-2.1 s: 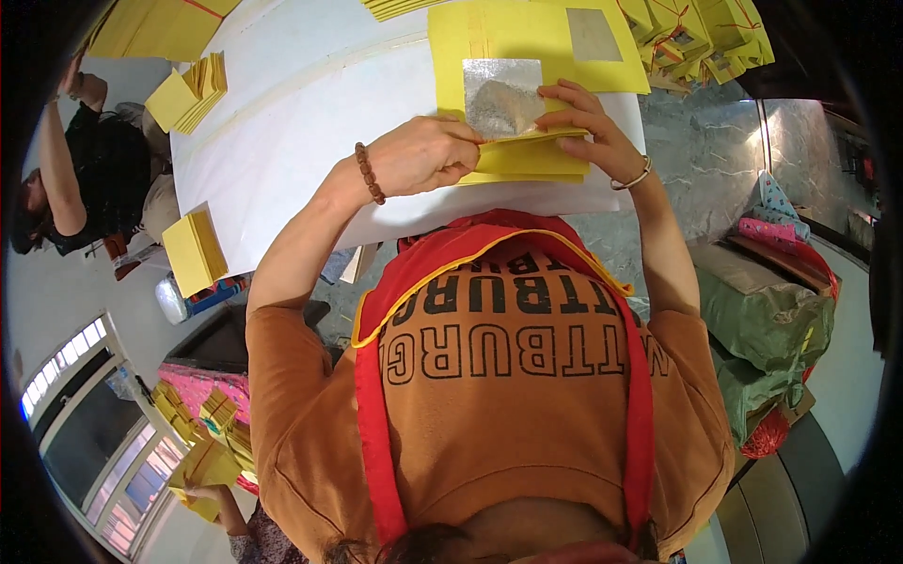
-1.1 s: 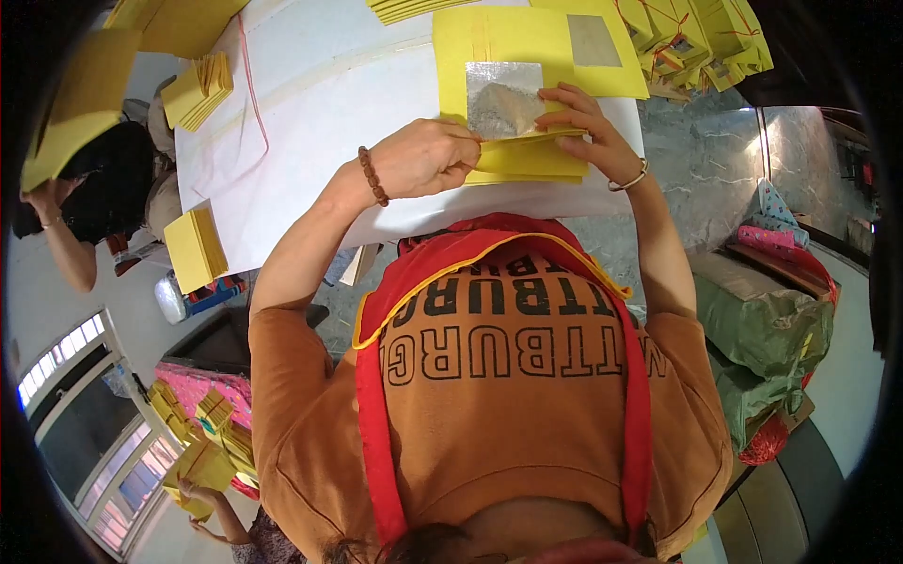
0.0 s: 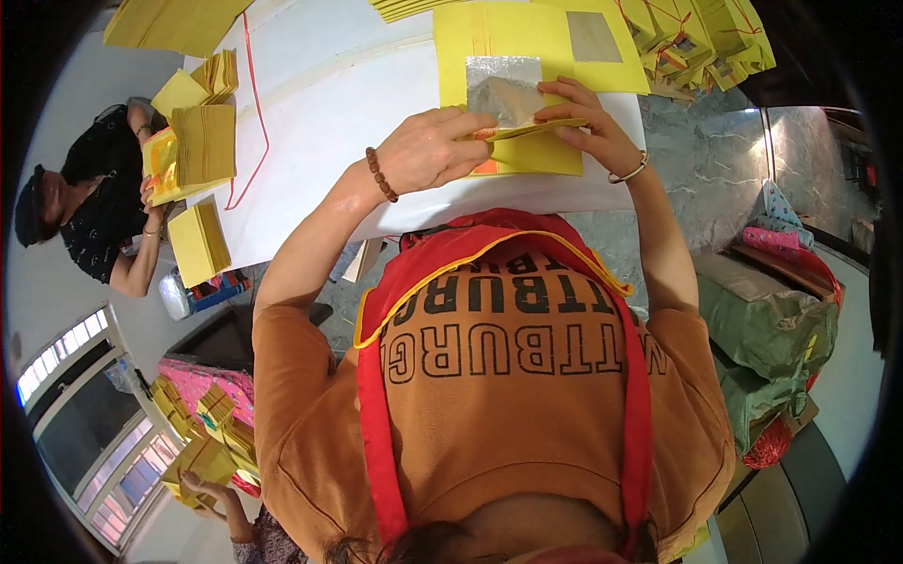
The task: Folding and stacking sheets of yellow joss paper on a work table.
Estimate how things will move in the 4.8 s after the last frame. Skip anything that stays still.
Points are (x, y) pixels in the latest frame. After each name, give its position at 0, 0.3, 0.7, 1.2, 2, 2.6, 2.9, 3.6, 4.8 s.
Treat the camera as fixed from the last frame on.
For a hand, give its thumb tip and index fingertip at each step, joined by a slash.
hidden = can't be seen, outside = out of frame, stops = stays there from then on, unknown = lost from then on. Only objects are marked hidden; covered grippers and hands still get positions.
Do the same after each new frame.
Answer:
yellow joss paper sheets with silver foil: (505, 93) (504, 89) (505, 89) (501, 81) (502, 47) (499, 43) (500, 43) (498, 45) outside
left hand: (481, 158)/(485, 147) (469, 128)/(464, 122) (460, 124)/(483, 92) (459, 124)/(474, 102) (458, 75)/(442, 78) (452, 61)/(423, 32) (526, 85)/(530, 32) (518, 92)/(519, 41) outside
right hand: (558, 136)/(539, 119) (562, 136)/(542, 113) (555, 135)/(542, 116) (550, 131)/(526, 113) (558, 65)/(565, 62) (555, 70)/(553, 54) (554, 68)/(552, 52) (503, 86)/(505, 33) (615, 15)/(606, 1)

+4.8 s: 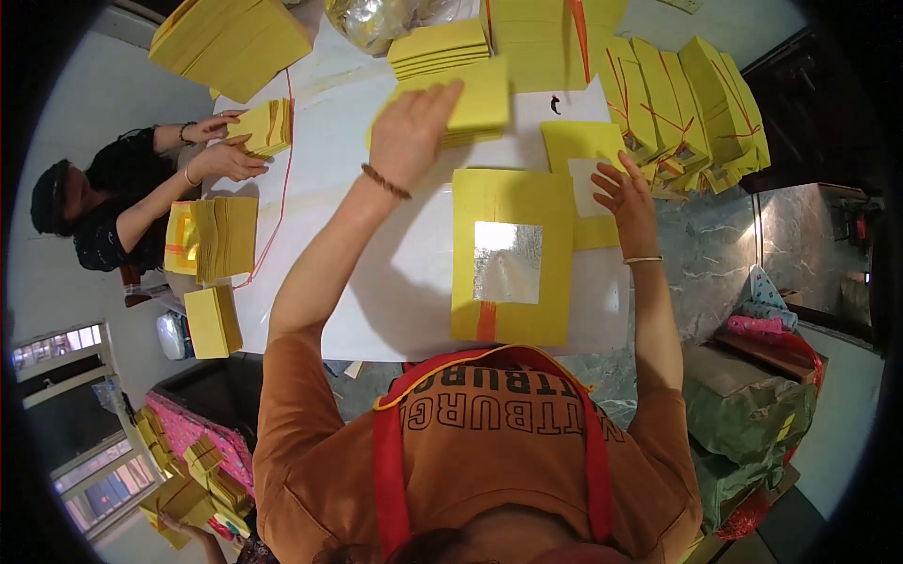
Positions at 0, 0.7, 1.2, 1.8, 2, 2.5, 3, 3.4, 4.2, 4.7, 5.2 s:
yellow joss paper sheets with silver foil: (509, 258) (509, 258) (509, 258) (509, 258) (510, 253) (509, 251) (509, 253) (509, 253) (510, 248) (510, 243) (517, 211)
left hand: (434, 118)/(459, 81) (466, 134)/(470, 104) (471, 145)/(480, 111) (459, 138)/(480, 97) (468, 174)/(478, 130) (478, 334)/(494, 289) (473, 312)/(469, 306) (469, 309)/(467, 306) (463, 298)/(474, 247) (468, 261)/(484, 249) (470, 226)/(473, 225)
right hand: (624, 174)/(617, 152) (547, 145)/(536, 130) (527, 139)/(503, 133) (560, 238)/(549, 212) (530, 283)/(524, 251) (520, 285)/(511, 260) (516, 297)/(509, 262) (517, 297)/(509, 262) (541, 286)/(523, 271) (547, 276)/(536, 256) (551, 230)/(560, 218)

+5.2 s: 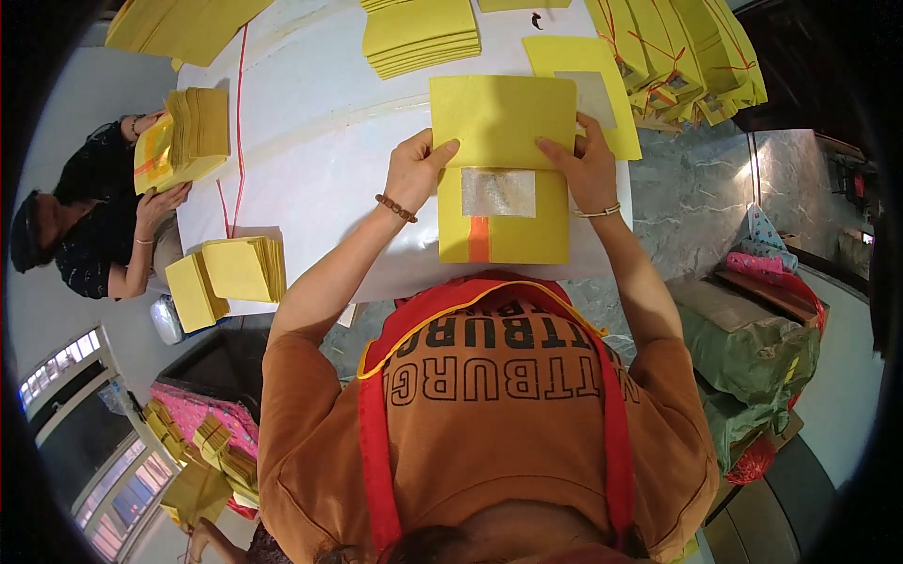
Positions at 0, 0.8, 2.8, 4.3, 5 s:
yellow joss paper sheets with silver foil: (502, 124) (504, 123) (418, 27) hidden hidden
left hand: (452, 144)/(455, 144) (528, 150)/(537, 109) (431, 47)/(435, 19) (467, 255)/(481, 207) (463, 227)/(458, 222)
right hand: (543, 141)/(550, 129) (543, 134)/(555, 114) (575, 140)/(570, 122) (520, 189)/(514, 177) unknown

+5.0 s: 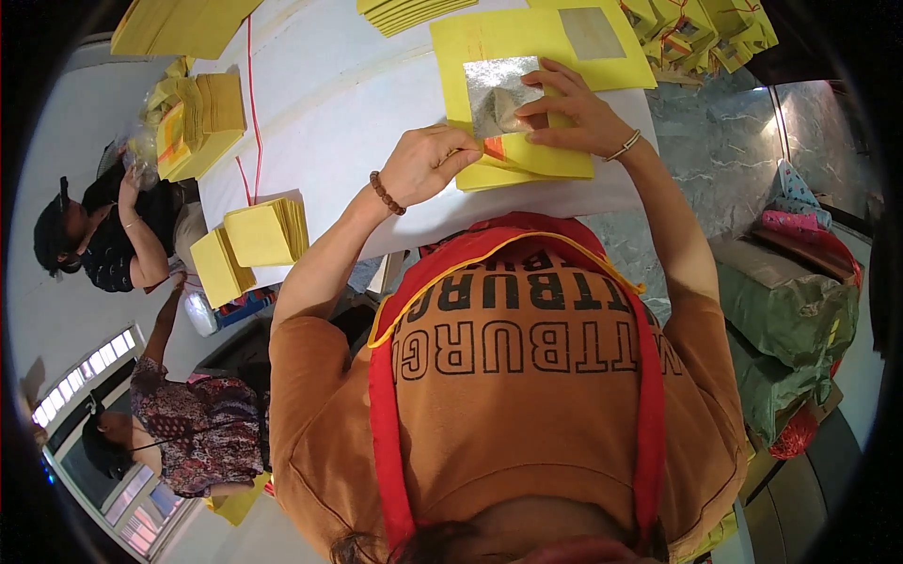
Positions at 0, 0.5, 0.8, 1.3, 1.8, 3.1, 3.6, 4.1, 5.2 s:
yellow joss paper sheets with silver foil: (506, 96) (505, 95) (505, 92) (506, 88) (505, 64) (504, 65) (503, 65) (505, 58) outside
left hand: (476, 155)/(471, 152) (461, 144)/(457, 146) (452, 127)/(454, 136) (466, 125)/(473, 101) (455, 75)/(457, 86) (538, 89)/(532, 36) (518, 75)/(510, 27) (504, 106)/(534, 47) (418, 6)/outside

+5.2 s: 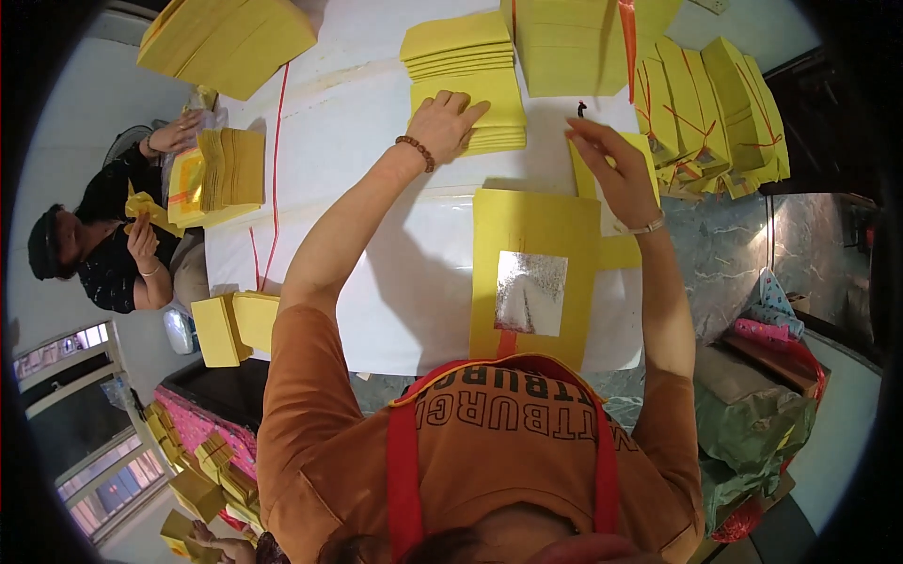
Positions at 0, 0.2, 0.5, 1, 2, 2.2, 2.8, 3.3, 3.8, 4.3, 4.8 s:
left hand: (468, 129)/(483, 104) (474, 149)/(485, 107) (473, 157)/(488, 113) (467, 141)/(485, 104) (487, 350)/(500, 314) (487, 351)/(495, 330) (486, 352)/(492, 338) (487, 332)/(483, 326) (482, 324)/(479, 321) (479, 314)/(480, 317) (479, 316)/(480, 317)
right hand: (580, 144)/(569, 127) (512, 114)/(500, 100) (486, 138)/(484, 102) (497, 138)/(495, 95) (557, 308)/(553, 283) (560, 308)/(550, 288) (539, 321)/(544, 286) (555, 312)/(547, 304) (562, 310)/(551, 308) (590, 306)/(552, 305) (595, 308)/(553, 287)

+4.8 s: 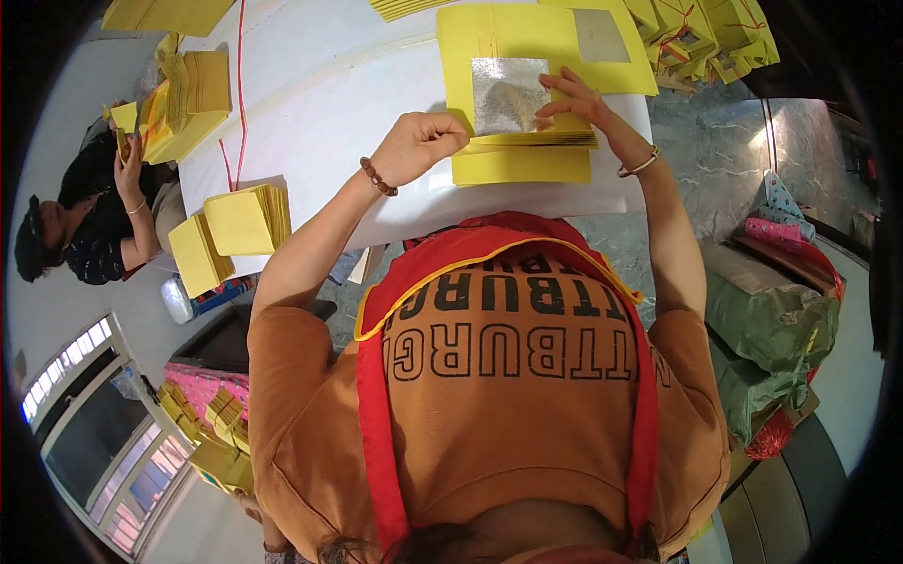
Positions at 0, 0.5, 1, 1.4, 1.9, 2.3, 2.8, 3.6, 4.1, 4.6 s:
yellow joss paper sheets with silver foil: (512, 94) (513, 96) (513, 95) (515, 93) (512, 94) (518, 66) (513, 58) (511, 53) (514, 58) (505, 52)
left hand: (459, 141)/(461, 147) (465, 146)/(460, 150) (460, 141)/(460, 148) (460, 124)/(467, 121) (473, 132)/(495, 112) (474, 87)/(473, 85) (471, 64)/(469, 58) (549, 90)/(556, 36) (551, 105)/(549, 53) (500, 79)/(517, 29)
right hand: (588, 101)/(539, 106) (581, 103)/(540, 93) (581, 104)/(540, 93) (559, 136)/(542, 96) (565, 125)/(544, 107) (560, 87)/(558, 79) (558, 70)/(563, 52) (556, 65)/(560, 47) (535, 87)/(528, 39) (522, 81)/(520, 31)

